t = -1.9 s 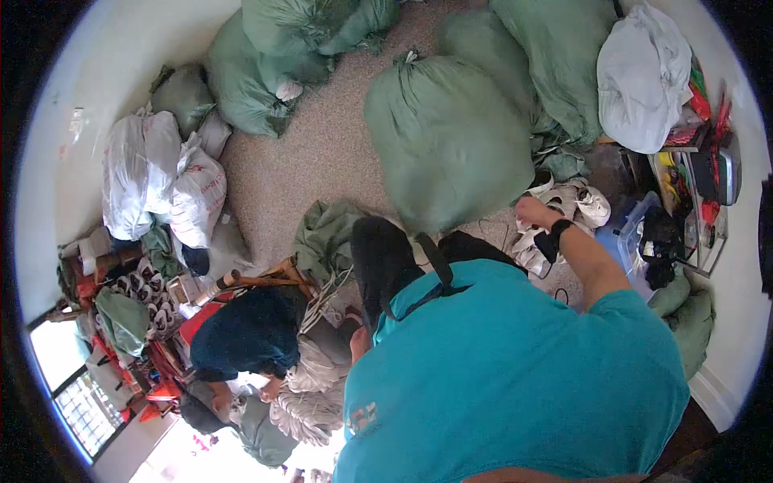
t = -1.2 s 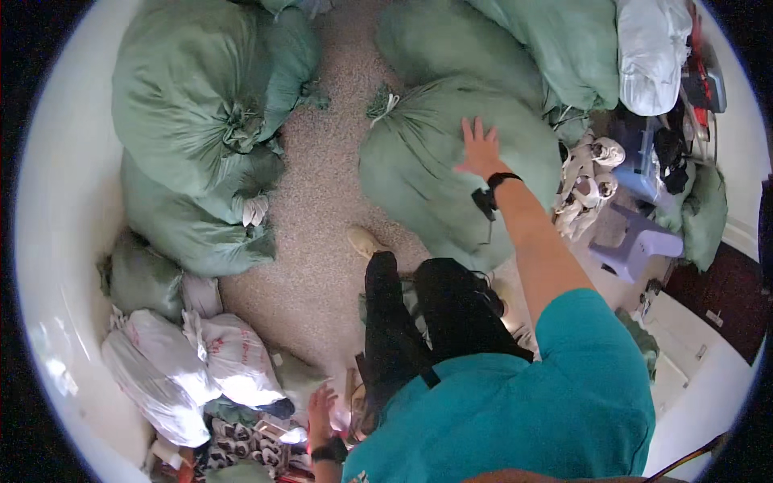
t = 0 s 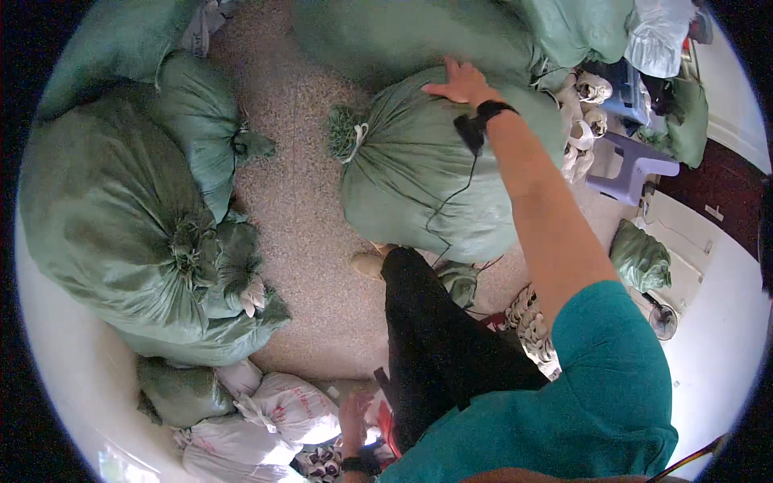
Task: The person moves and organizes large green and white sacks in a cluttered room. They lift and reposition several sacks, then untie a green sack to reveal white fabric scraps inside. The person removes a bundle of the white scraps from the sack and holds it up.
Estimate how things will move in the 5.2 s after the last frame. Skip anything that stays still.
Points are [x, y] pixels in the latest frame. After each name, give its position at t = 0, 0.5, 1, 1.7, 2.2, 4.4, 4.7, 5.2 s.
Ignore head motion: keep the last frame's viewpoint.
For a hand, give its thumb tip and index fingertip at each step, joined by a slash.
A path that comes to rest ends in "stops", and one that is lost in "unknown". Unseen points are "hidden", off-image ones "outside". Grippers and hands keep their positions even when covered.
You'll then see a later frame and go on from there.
green sack tied with white cord: [444, 167] [444, 167] [444, 167] [444, 167] [444, 167] [464, 235] [494, 260] [679, 384]
left hand: [357, 399]/[358, 389] [345, 394]/[347, 388] [326, 385]/[327, 376] [260, 386]/[264, 377] [288, 325]/[290, 323] [400, 334]/[397, 306] [376, 407]/[381, 363] unknown
right hand: [431, 86]/[445, 60] [491, 98]/[513, 79] [524, 155]/[550, 147] [395, 250]/[396, 238] [496, 173]/[499, 162] [589, 295]/[581, 299] [624, 393]/[601, 394] unknown

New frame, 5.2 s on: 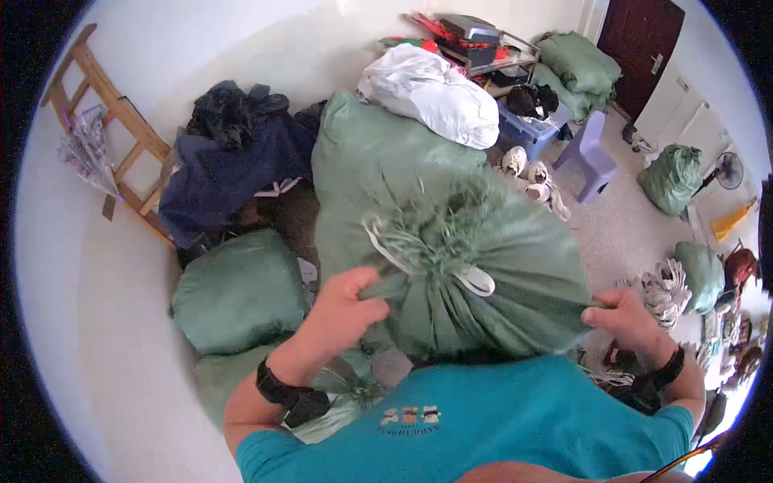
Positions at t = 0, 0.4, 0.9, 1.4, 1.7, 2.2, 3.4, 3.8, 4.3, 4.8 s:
green sack tied with white cord: [477, 275] [413, 97] [388, 70] [381, 93] [362, 106] stops
large pale green knotted sack: [236, 384] [236, 384] [236, 384] [236, 384] [236, 384] [236, 384] outside outside outside outside
left hand: [380, 312]/[388, 288] [297, 21]/[300, 8] [373, 142]/[356, 115] [354, 192]/[341, 182] [366, 342]/[362, 343] [434, 418]/[438, 417] [430, 413]/[431, 408] [450, 404]/[451, 398] [449, 412]/[452, 404] [421, 387]/[429, 366]
right hand: [584, 314]/[591, 325] [546, 29]/[534, 24] [416, 92]/[417, 70] [376, 69]/[375, 56] [357, 90]/[352, 74] [360, 229]/[346, 222] [365, 402]/[371, 400] [329, 416]/[334, 412] [390, 360]/[398, 359] [406, 376]/[420, 371]

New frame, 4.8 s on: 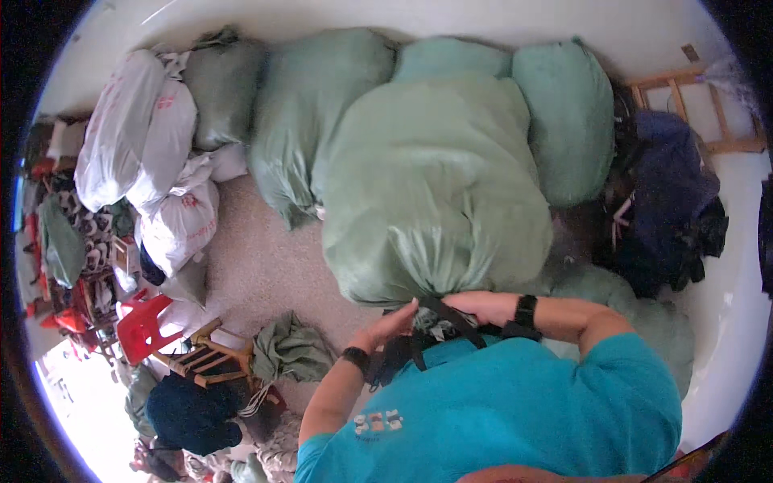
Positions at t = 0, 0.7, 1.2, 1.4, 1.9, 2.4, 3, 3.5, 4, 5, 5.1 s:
large pale green knotted sack: [435, 191] [429, 196] [412, 206] [411, 202] [416, 208] [425, 218] [428, 299] [420, 380] [446, 374] [408, 369] [408, 369]
left hand: [413, 303]/[423, 313] [444, 303]/[457, 303] [445, 306]/[452, 304] [444, 307]/[447, 307] [451, 295]/[447, 293] [454, 292]/[456, 289] [471, 369]/[469, 361] [505, 432]/[502, 422] [516, 385]/[519, 377] [365, 368]/[367, 365] [358, 363]/[361, 360]
right hand: [442, 305]/[435, 318] [449, 304]/[443, 314] [447, 318]/[442, 316] [453, 235]/[446, 218] [499, 229]/[479, 206] [485, 195]/[482, 190] [501, 276]/[496, 278] [405, 401]/[397, 401] [454, 385]/[449, 387] [435, 245]/[439, 243] [431, 243]/[436, 241]

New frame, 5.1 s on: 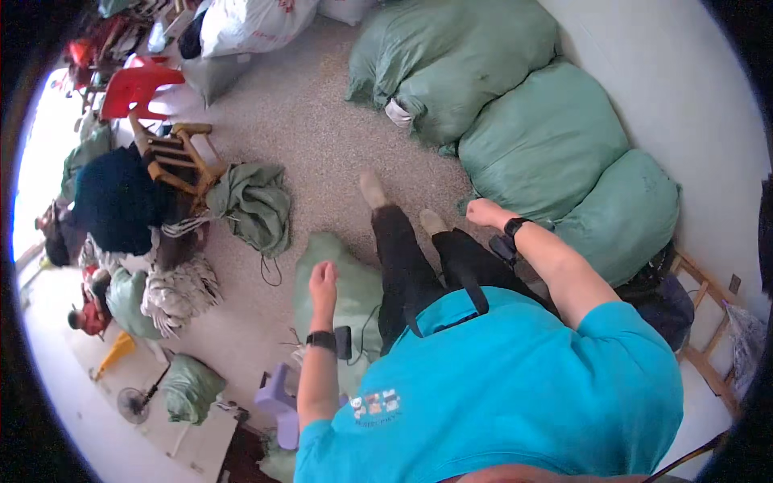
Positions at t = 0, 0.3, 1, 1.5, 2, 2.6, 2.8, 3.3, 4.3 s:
green sack with white contents poking out: [447, 66] [447, 66] [436, 75] [452, 55] [471, 41] [487, 2] outside outside outside
left hand: [328, 263]/[330, 263] [306, 163]/[308, 169] [366, 88]/[353, 82] [358, 89]/[357, 97] [354, 61]/[349, 70] outside outside outside outside
right hand: [472, 216]/[476, 218] [454, 178]/[453, 183] [428, 151]/[424, 151] [414, 136]/[413, 136] [450, 139]/[444, 140] [582, 37]/[574, 47] [576, 26]/[570, 35] outside outside

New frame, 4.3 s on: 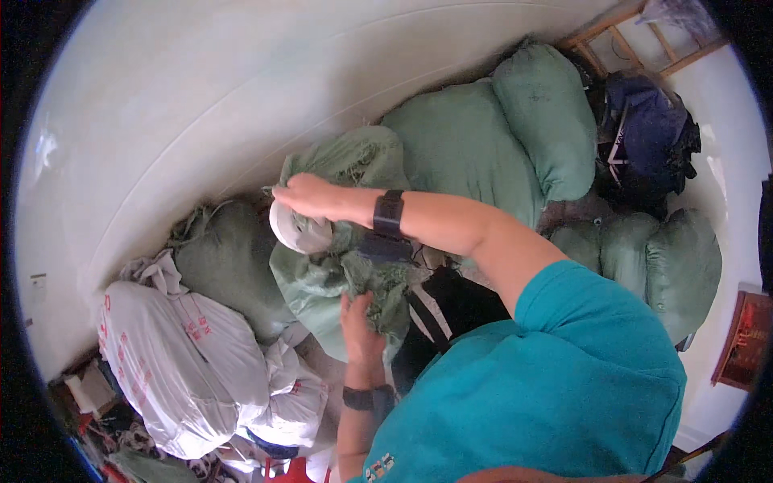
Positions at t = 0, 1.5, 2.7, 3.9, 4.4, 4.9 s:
green sack with white contents poking out: [342, 242] [430, 185] [379, 197] stops
large white sack with red print: [163, 368] [163, 368] [163, 368] [175, 381] [182, 361] [183, 360]
left hand: [369, 299]/[364, 284] [502, 186]/[506, 183] [399, 435]/[398, 431] [229, 453]/[239, 435] [221, 446]/[222, 424] [226, 438]/[225, 425]
right hand: [278, 192]/[299, 212] [525, 130]/[522, 125] [355, 348]/[360, 344] [195, 380]/[211, 374] [195, 367]/[212, 361] [197, 371]/[206, 367]

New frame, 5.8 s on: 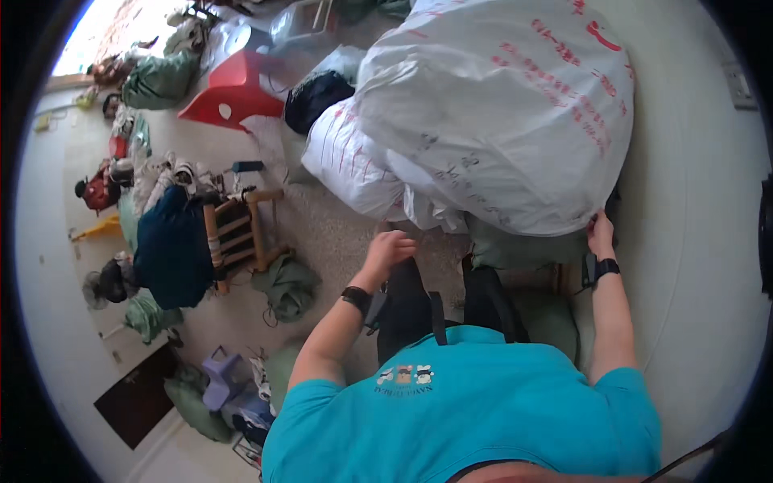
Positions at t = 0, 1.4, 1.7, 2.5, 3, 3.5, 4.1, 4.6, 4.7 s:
large white sack with red print: [501, 115] [518, 118] [518, 118] [518, 118] [511, 101] [503, 116] [539, 139] [563, 153] [571, 154]
left hand: [399, 232]/[406, 234] [328, 253]/[334, 256] [351, 243]/[355, 245] [364, 218]/[372, 227] [367, 58]/[355, 59] [370, 66]/[376, 75] [440, 176]/[441, 178] [493, 249]/[492, 218] [458, 237]/[459, 218]
right hand: [600, 206]/[595, 212] [418, 193]/[426, 194] [424, 206]/[425, 208] [500, 269]/[498, 270] [578, 223]/[561, 211] [552, 207]/[538, 199] [656, 203]/[644, 196] [560, 281]/[552, 289] [530, 282]/[529, 285]

